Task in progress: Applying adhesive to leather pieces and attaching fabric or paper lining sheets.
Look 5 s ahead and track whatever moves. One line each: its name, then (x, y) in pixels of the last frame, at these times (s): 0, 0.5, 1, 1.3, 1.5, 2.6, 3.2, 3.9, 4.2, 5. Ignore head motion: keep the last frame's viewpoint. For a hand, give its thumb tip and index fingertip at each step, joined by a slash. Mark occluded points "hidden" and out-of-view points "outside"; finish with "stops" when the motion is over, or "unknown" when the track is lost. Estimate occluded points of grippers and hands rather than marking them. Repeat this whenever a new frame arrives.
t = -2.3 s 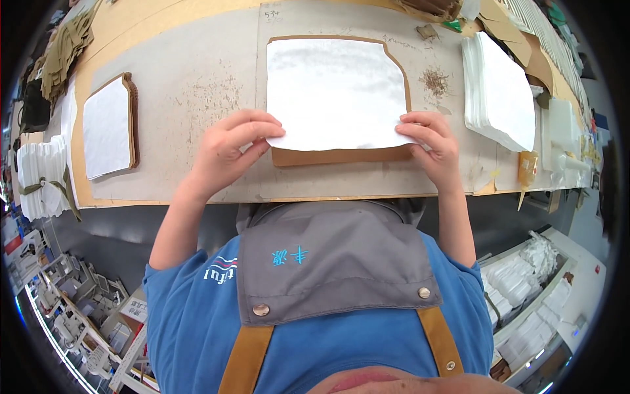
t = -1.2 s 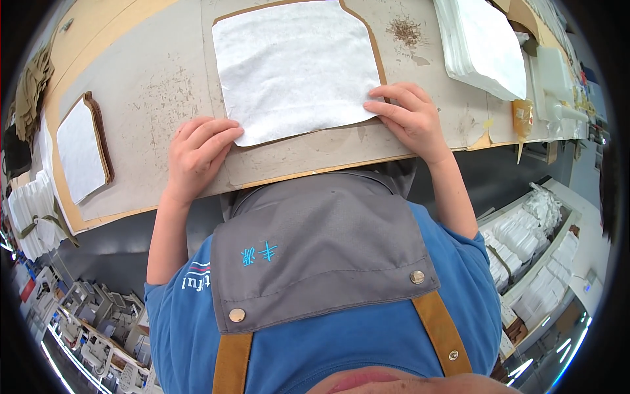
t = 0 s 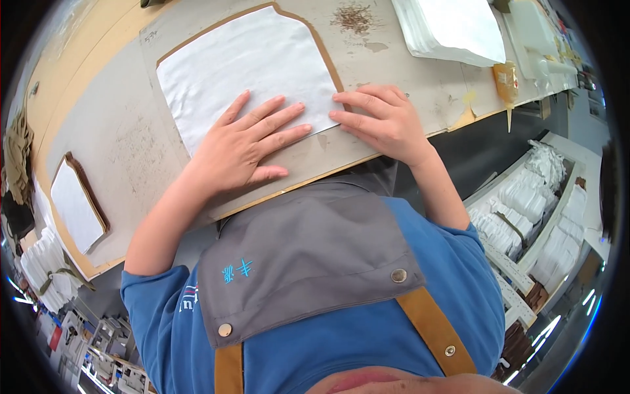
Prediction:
brown leather piece: (329, 61) (329, 61) (329, 61) (329, 61) (329, 61) (329, 61) (329, 61) (329, 61) (329, 61) (319, 49)
left hand: (290, 181)/(303, 121) (294, 157)/(325, 106) (257, 51)/(271, 6) (193, 120)/(180, 74) (240, 167)/(241, 116) (200, 120)/(181, 76) (251, 190)/(229, 143) (273, 163)/(262, 110) (174, 71)/(160, 43) (177, 137)/(212, 145)
right hand: (349, 125)/(337, 114) (352, 144)/(343, 127) (353, 141)/(341, 131) (362, 134)/(360, 110) (328, 123)/(318, 84) (270, 63)/(270, 8) (267, 136)/(272, 75) (326, 155)/(333, 100) (323, 151)/(325, 102) (303, 158)/(304, 98)

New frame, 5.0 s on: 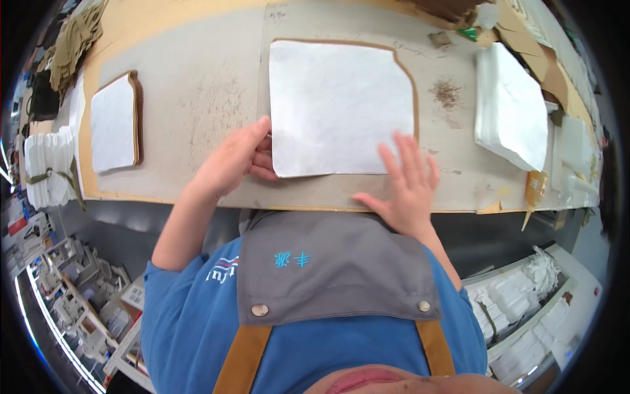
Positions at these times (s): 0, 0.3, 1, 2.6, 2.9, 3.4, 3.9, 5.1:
white lining sheet: (341, 108) (362, 95) (366, 85) (361, 108) (362, 107) (341, 101) (344, 110) (339, 106)
brown leather piece: (416, 110) (335, 117) (344, 124) (377, 152) stops
left hand: (268, 119)/(288, 142) (298, 108)/(303, 115) (341, 102)/(343, 92) (400, 161)/(404, 159) (377, 146)/(385, 142) (360, 115)/(364, 111) (355, 170)/(369, 161) (327, 178)/(339, 169)
right hand: (361, 190)/(387, 143) (333, 150)/(341, 126) (354, 115)/(356, 106) (407, 185)/(411, 180) (407, 186)/(412, 180) (415, 164)/(411, 149) (384, 161)/(377, 156) (376, 150)/(369, 126)

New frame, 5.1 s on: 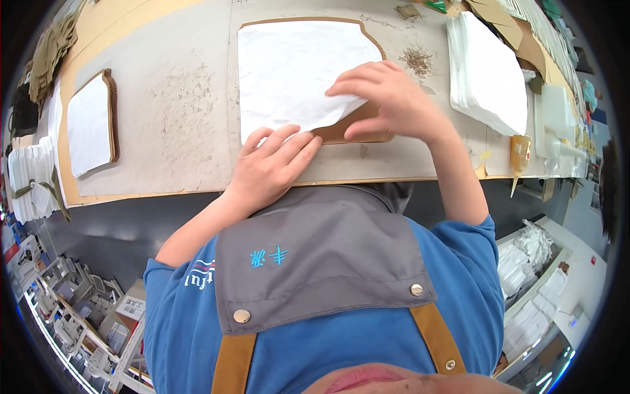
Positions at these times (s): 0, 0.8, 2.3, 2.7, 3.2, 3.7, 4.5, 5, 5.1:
white lining sheet: (307, 79) (294, 59) (296, 70) (304, 79) (305, 81) (308, 85) (311, 88) stops
brown leather piece: (341, 130) (334, 112) (403, 108) stops
left hand: (302, 152)/(312, 141) (297, 157)/(308, 141) (237, 131)/(223, 97) (244, 148)/(253, 134) (244, 149)/(254, 138) (246, 151)/(256, 139) (262, 160)/(280, 97) (302, 137)/(315, 79) (314, 117)/(325, 61)
right hand: (349, 117)/(338, 93) (317, 39)/(317, 36) (315, 106)/(307, 99) (347, 117)/(327, 105) (372, 131)/(352, 121) (371, 134)/(353, 123) (373, 137)/(352, 123) (402, 133)/(387, 117) (402, 133)/(390, 119)

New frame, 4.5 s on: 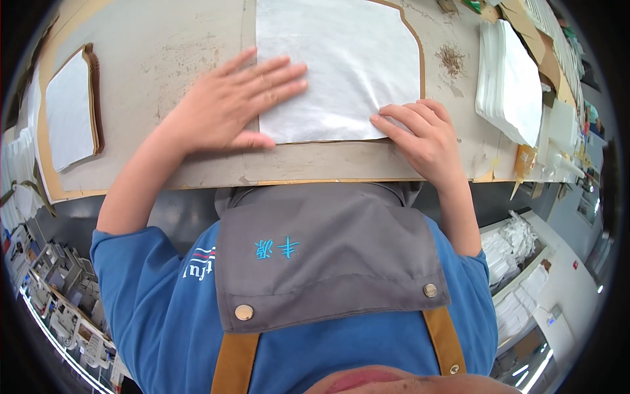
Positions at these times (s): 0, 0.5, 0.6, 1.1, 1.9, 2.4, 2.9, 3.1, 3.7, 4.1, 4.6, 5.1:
white lining sheet: (337, 71) (340, 72) (338, 75) (338, 66) (341, 68) (341, 68) (341, 68) (342, 70) (344, 65) (350, 68) (356, 62) (356, 62)
left hand: (278, 152)/(301, 78) (326, 128)/(346, 63) (339, 105)/(358, 43) (398, 122)/(413, 87) (401, 126)/(410, 65) (394, 169)/(404, 103) (382, 142)/(403, 117) (385, 139)/(399, 131) (383, 126)/(389, 122) (395, 108)/(396, 66) (412, 188)/(430, 121) (393, 150)/(420, 132)
right hand: (400, 134)/(381, 117) (427, 132)/(417, 116) (427, 132)/(420, 118) (421, 121)/(425, 115) (423, 125)/(429, 120) (444, 124)/(448, 120) (423, 138)/(424, 134) (419, 139)/(422, 137) (416, 134)/(423, 127) (411, 132)/(411, 122) (451, 123)/(454, 113) (434, 131)/(442, 118)

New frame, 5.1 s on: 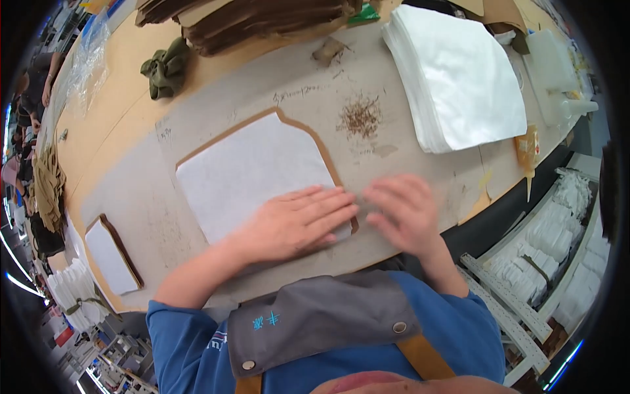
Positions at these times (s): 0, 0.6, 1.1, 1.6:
white lining sheet: (260, 183) (260, 183) (272, 196) (272, 196)
brown leather piece: (329, 164) (329, 164) (343, 206) (343, 207)
left hand: (333, 248)/(357, 218) (259, 147)/(251, 105) (255, 132)/(246, 133) (253, 125)/(245, 135)
right hand: (375, 207)/(374, 192) (350, 217)/(342, 196) (304, 145)/(299, 128) (303, 135)/(296, 128)

